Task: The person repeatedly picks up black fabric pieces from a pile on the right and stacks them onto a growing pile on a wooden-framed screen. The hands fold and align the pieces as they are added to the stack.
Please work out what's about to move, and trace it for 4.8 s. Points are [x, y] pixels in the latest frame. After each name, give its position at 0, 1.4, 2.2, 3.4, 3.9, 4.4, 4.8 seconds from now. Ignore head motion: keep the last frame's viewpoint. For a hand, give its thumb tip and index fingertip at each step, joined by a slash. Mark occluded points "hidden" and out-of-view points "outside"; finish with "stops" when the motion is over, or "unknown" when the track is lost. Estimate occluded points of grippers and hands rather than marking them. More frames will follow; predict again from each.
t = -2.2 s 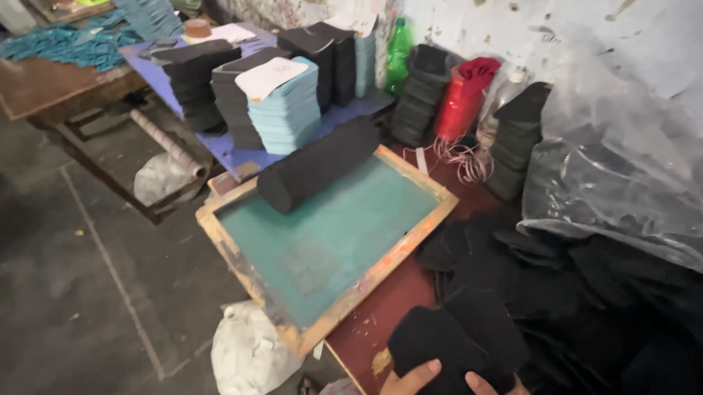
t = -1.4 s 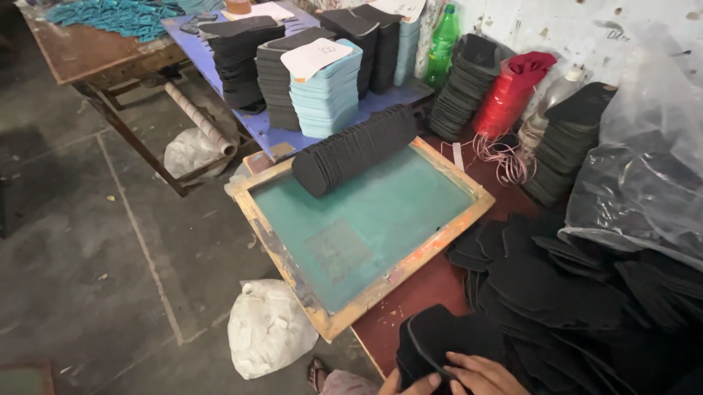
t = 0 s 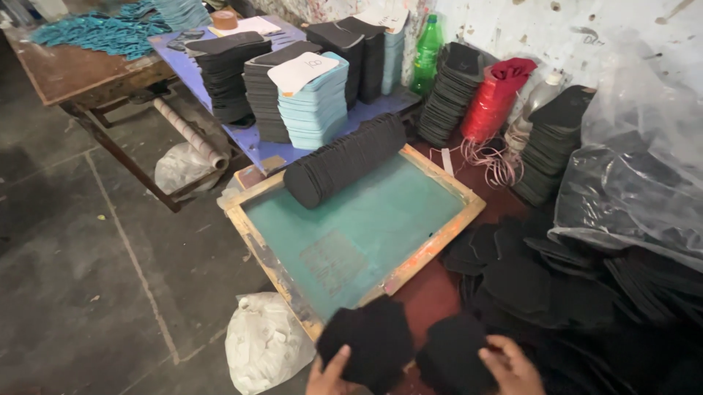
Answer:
bunch of black fabric pieces: [366, 342] [424, 368] [406, 376] [424, 373] [430, 367] [434, 373] [404, 366]
left hand: [349, 351]/[349, 334] outside/[411, 374] [393, 387]/[392, 354] outside/[411, 386] outside/[428, 362] outside/[397, 352] [393, 389]/[370, 344]
right hand: [483, 352]/[489, 339] outside/[430, 383] [484, 367]/[486, 363] [449, 392]/[455, 372] [456, 370]/[452, 366] [472, 364]/[468, 364] [479, 369]/[494, 337]

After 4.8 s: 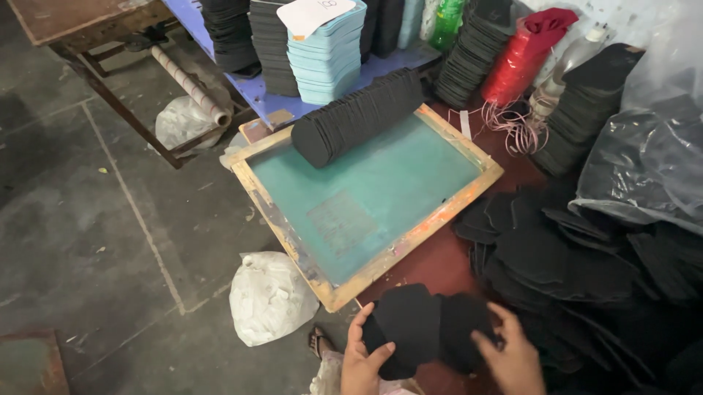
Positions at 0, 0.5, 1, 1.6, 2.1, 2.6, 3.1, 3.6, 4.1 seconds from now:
bunch of black fabric pieces: [404, 327] [415, 343] [435, 335] [445, 326] hidden hidden hidden hidden hidden
bunch of black fabric pieces: [534, 257] [534, 257] [534, 257] [534, 257] [469, 326] [447, 328] [437, 322] [404, 311] [403, 323]
left hand: [393, 348]/[372, 305] [409, 359]/[385, 303] [412, 366]/[387, 298] [391, 349]/[375, 313] [407, 339]/[401, 306] [431, 347]/[432, 319] [414, 334]/[412, 308] [397, 331]/[391, 307] [385, 330]/[388, 312]
right hand: [478, 333]/[495, 303] [434, 334]/[447, 302] [459, 331]/[480, 309] [523, 293]/[525, 250] [511, 312]/[498, 278] [487, 321]/[499, 288] [478, 323]/[486, 305] [458, 328]/[468, 309] [471, 321]/[473, 315]

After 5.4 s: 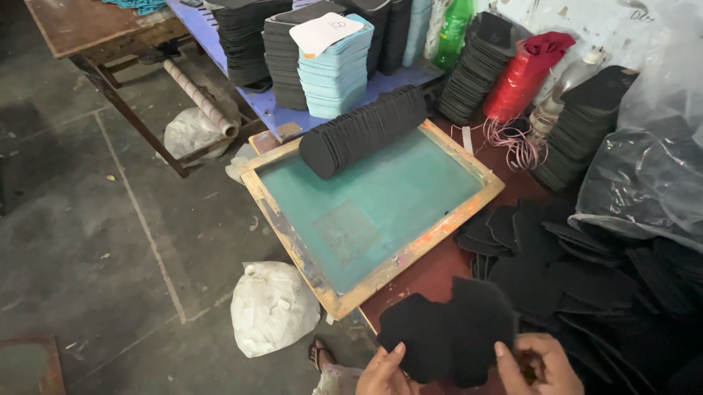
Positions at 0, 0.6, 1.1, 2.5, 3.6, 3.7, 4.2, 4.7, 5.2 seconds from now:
bunch of black fabric pieces: [420, 338] [442, 340] [457, 338] hidden hidden hidden hidden hidden hidden
black fabric piece: hidden hidden [551, 309] [479, 317] [454, 340] [454, 340] hidden hidden hidden
bunch of black fabric pieces: hidden hidden hidden [582, 284] [580, 284] [580, 281] [444, 340] [438, 337] [425, 321]
left hand: [398, 347]/[408, 322] [410, 367]/[420, 325] [362, 339]/[366, 322] [383, 353]/[387, 343] [383, 357]/[389, 346] [388, 357]/[393, 346] [417, 341]/[423, 329] [414, 354]/[426, 336] [402, 334]/[408, 315]
right hand: [500, 350]/[512, 345] [473, 342]/[483, 325] [564, 306]/[598, 311] [508, 319]/[511, 308] [581, 299]/[585, 279] [584, 296]/[585, 280] [479, 366]/[465, 348] [437, 367]/[439, 340] [554, 343]/[559, 331]

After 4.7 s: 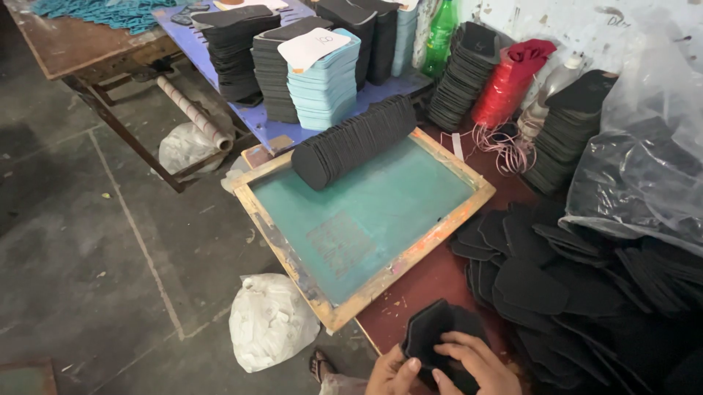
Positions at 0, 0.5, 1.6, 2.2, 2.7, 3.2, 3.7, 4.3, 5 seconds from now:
bunch of black fabric pieces: [437, 343] [424, 328] [456, 344] hidden hidden hidden hidden hidden hidden
black fabric piece: [531, 289] hidden [527, 290] [452, 340] [455, 346] [455, 346] hidden hidden hidden
bunch of black fabric pieces: hidden hidden hidden [581, 293] [572, 290] [564, 292] [433, 336] [365, 328] [358, 327]
left hand: [414, 362]/[425, 342] [401, 341]/[407, 322] [385, 357]/[385, 341] [386, 359]/[387, 346] [384, 363]/[384, 352] [385, 363]/[386, 350] [420, 350]/[414, 321] [359, 340]/[354, 327] [352, 339]/[343, 322]
right hand: [437, 374]/[438, 346] [553, 345]/[558, 332] [537, 298]/[552, 267] [459, 382]/[453, 363] [592, 321]/[585, 278] [564, 320]/[569, 284] [462, 361]/[469, 319] [455, 343]/[462, 305] [514, 323]/[522, 307]

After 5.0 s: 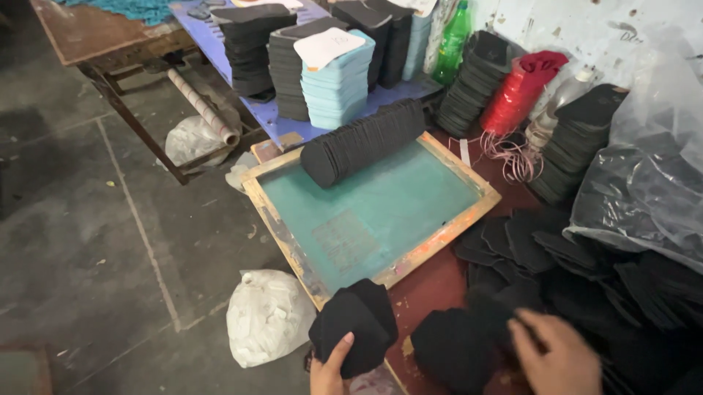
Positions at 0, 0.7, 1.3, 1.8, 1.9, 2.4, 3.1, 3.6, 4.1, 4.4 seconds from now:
bunch of black fabric pieces: [354, 327] [401, 340] [422, 353] [414, 339] [418, 342] [398, 344] [430, 348] [397, 330] [417, 362] [421, 357]
left hand: [348, 338]/[340, 321] [388, 355]/[389, 327] [395, 365]/[406, 336] [405, 362]/[398, 325] [405, 364]/[399, 328] [379, 360]/[374, 326] [402, 382]/[397, 337] [381, 360]/[369, 321] [407, 375]/[403, 339] [402, 363]/[393, 327]
right hand: [510, 328]/[518, 312] [451, 342]/[451, 320] [429, 357]/[424, 317] [425, 372]/[423, 337] [426, 373]/[422, 336] [487, 330]/[494, 319] [458, 342]/[468, 321] [474, 349]/[489, 315] [440, 365]/[428, 339] [475, 369]/[454, 351]

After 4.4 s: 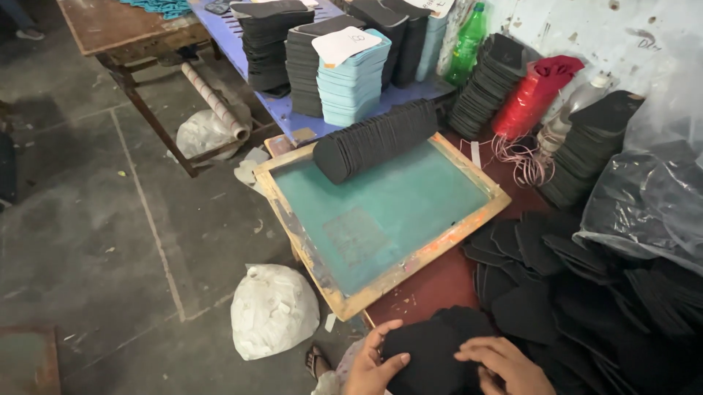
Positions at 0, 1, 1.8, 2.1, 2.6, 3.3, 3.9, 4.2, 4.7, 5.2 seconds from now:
bunch of black fabric pieces: [426, 355] [426, 343] [433, 345] [412, 335] [412, 332] [409, 329] [475, 333] [468, 347] hidden hidden
black fabric piece: hidden hidden hidden hidden hidden hidden hidden [523, 313] [450, 356] [487, 334]
left hand: [408, 360]/[399, 324] [414, 348]/[421, 323] [403, 339]/[429, 324] [395, 332]/[415, 318] [396, 343]/[416, 327] [393, 347]/[397, 313] [409, 391]/[419, 362] outside [423, 364]/[415, 365] [414, 359]/[408, 327]
right hand: [480, 370]/[460, 351] [457, 346]/[474, 327] [452, 353]/[462, 327] [500, 338]/[509, 323] [444, 358]/[448, 325] [494, 361]/[505, 326] [508, 337]/[510, 315] [505, 346]/[514, 324] [506, 351]/[495, 355] [506, 344]/[501, 322]

